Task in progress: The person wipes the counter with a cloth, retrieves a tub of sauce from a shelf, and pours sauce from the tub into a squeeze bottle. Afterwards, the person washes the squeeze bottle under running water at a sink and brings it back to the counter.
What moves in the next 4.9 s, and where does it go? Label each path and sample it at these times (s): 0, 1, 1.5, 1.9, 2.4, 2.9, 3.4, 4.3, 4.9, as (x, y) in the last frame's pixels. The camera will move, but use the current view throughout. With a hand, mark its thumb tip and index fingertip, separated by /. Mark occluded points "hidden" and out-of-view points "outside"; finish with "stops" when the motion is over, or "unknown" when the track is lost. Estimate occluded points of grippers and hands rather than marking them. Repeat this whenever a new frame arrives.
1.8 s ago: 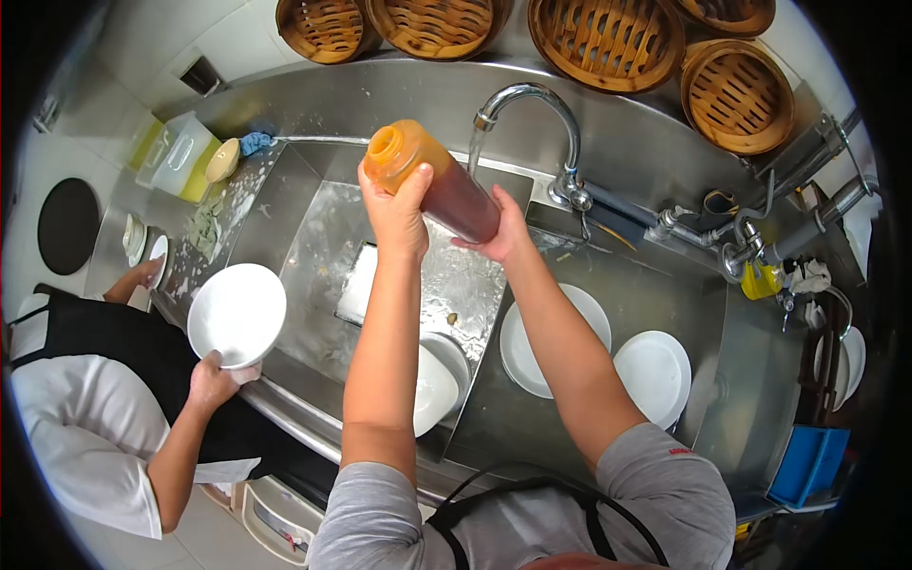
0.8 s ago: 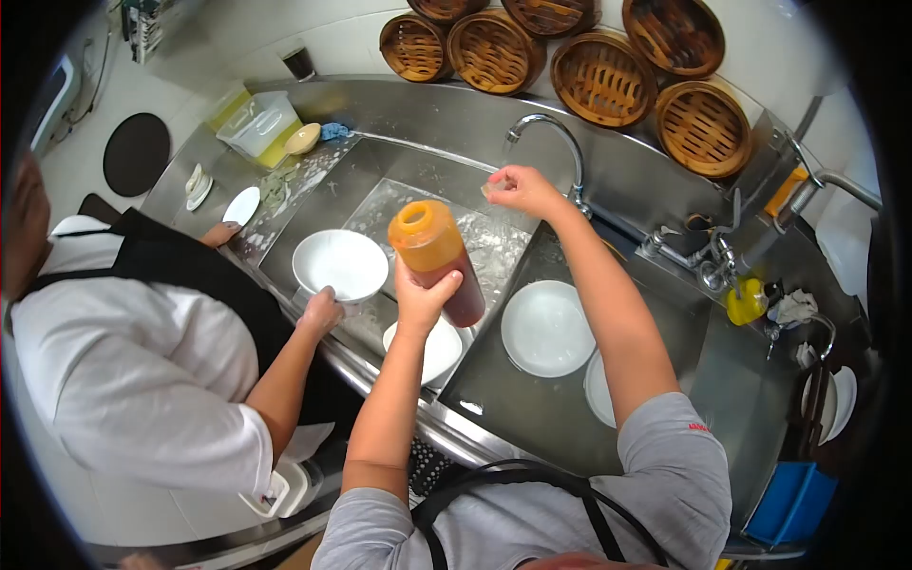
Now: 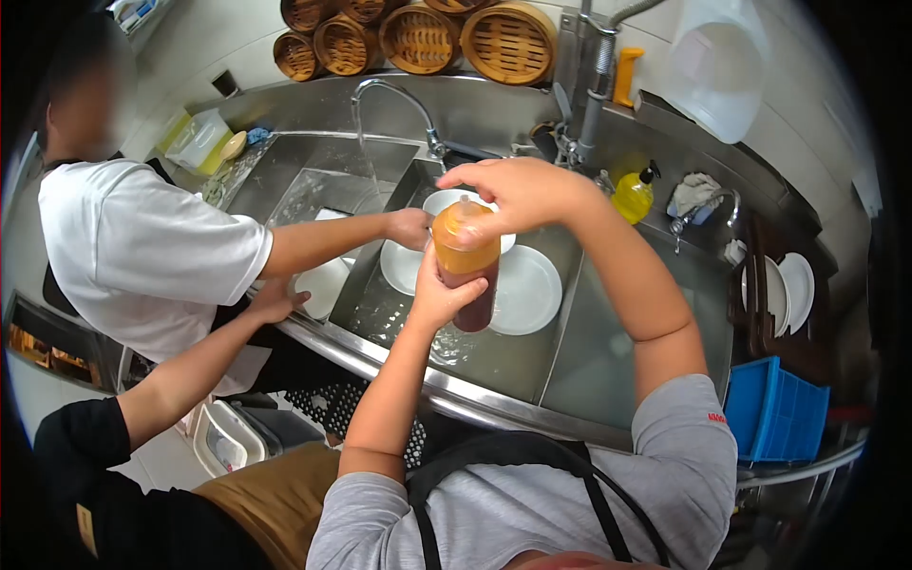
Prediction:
squeeze bottle of orange-red sauce: (467, 268) (583, 290) (590, 290) (587, 289) (591, 300) (592, 309) (599, 306) (345, 521) outside
clear nozzle cap: (463, 217) (591, 251) (599, 272) (595, 278) (601, 284) (606, 290) (612, 297) (330, 511) outside
left hand: (485, 282)/(460, 231) (597, 306)/(581, 263) (604, 314)/(601, 255) (603, 318)/(599, 262) (604, 329)/(605, 276) (600, 343)/(613, 289) (618, 339)/(604, 281) (383, 534)/(311, 501) outside
right hand: (465, 235)/(467, 197) (637, 277)/(622, 273) (594, 300)/(600, 267) (592, 302)/(600, 269) (591, 312)/(601, 285) (594, 323)/(601, 297) (611, 293)/(619, 288) (487, 343)/(489, 346) (406, 463)/(414, 458)

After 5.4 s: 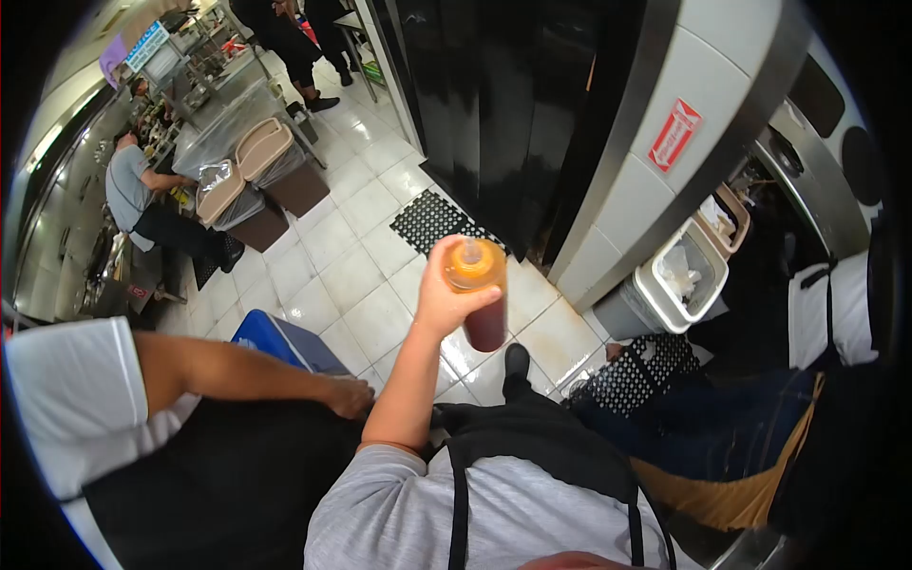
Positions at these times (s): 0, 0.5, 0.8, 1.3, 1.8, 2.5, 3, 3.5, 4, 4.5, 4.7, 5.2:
squeeze bottle of orange-red sauce: (477, 291) (348, 145) (321, 111) (316, 64) (304, 49) (301, 27) (301, 12) (337, 5) (351, 4) (361, 4) (361, 1) outside
clear nozzle cap: (472, 255) (338, 130) (318, 102) (309, 60) (290, 36) (290, 17) outside outside (357, 0) outside outside outside
left hand: (497, 290)/(466, 239) (361, 139)/(332, 126) (333, 108)/(316, 100) (321, 60)/(306, 61) (296, 35)/(292, 34) (293, 16)/(289, 18) outside/(295, 1) outside (302, 14)/(304, 16) (295, 18)/(294, 22) (296, 21)/(293, 25) outside
right hand: (609, 446)/(609, 451) (473, 153)/(469, 139) (322, 107)/(313, 98) (340, 64)/(337, 74) (322, 55)/(311, 63) (313, 34)/(307, 39) (310, 20)/(302, 24) (336, 7)/(329, 9) (351, 5)/(345, 7) (359, 7)/(355, 7) (362, 1)/(358, 3) outside

